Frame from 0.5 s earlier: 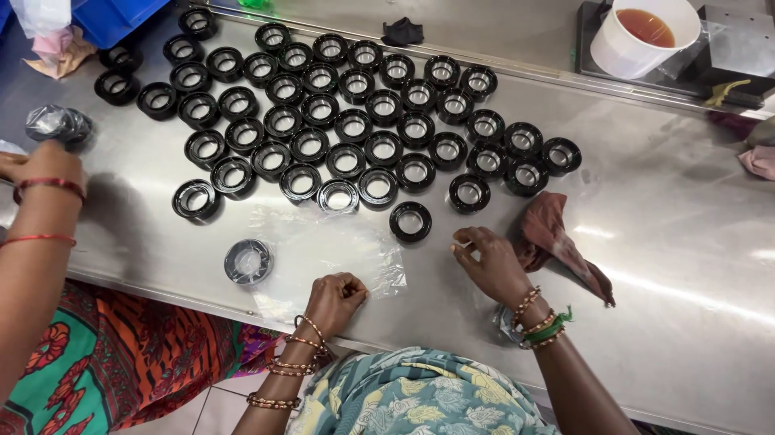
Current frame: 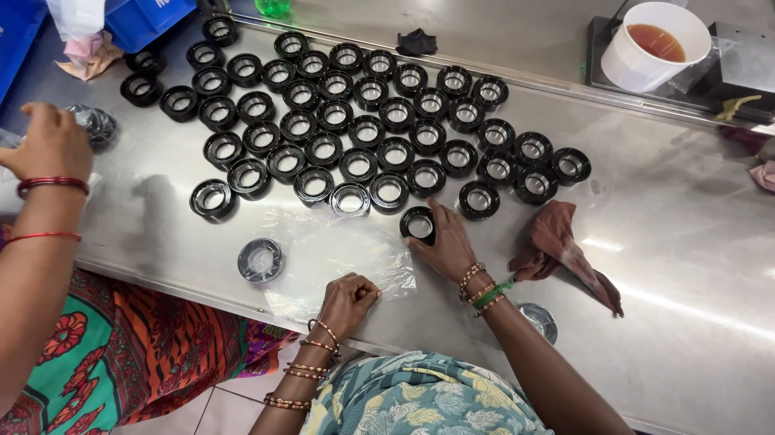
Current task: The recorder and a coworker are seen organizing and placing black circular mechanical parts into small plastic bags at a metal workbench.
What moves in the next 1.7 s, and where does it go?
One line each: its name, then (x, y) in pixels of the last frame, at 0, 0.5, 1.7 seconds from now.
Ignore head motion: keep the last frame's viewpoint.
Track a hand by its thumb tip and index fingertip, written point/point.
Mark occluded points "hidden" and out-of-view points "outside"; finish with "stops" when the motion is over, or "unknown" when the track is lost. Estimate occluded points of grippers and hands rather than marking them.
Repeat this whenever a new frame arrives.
left hand: (377, 293)/(375, 291) (382, 298)/(372, 299) (340, 267)/(343, 258)
right hand: (409, 242)/(435, 199) (404, 250)/(419, 203) (401, 248)/(416, 201)

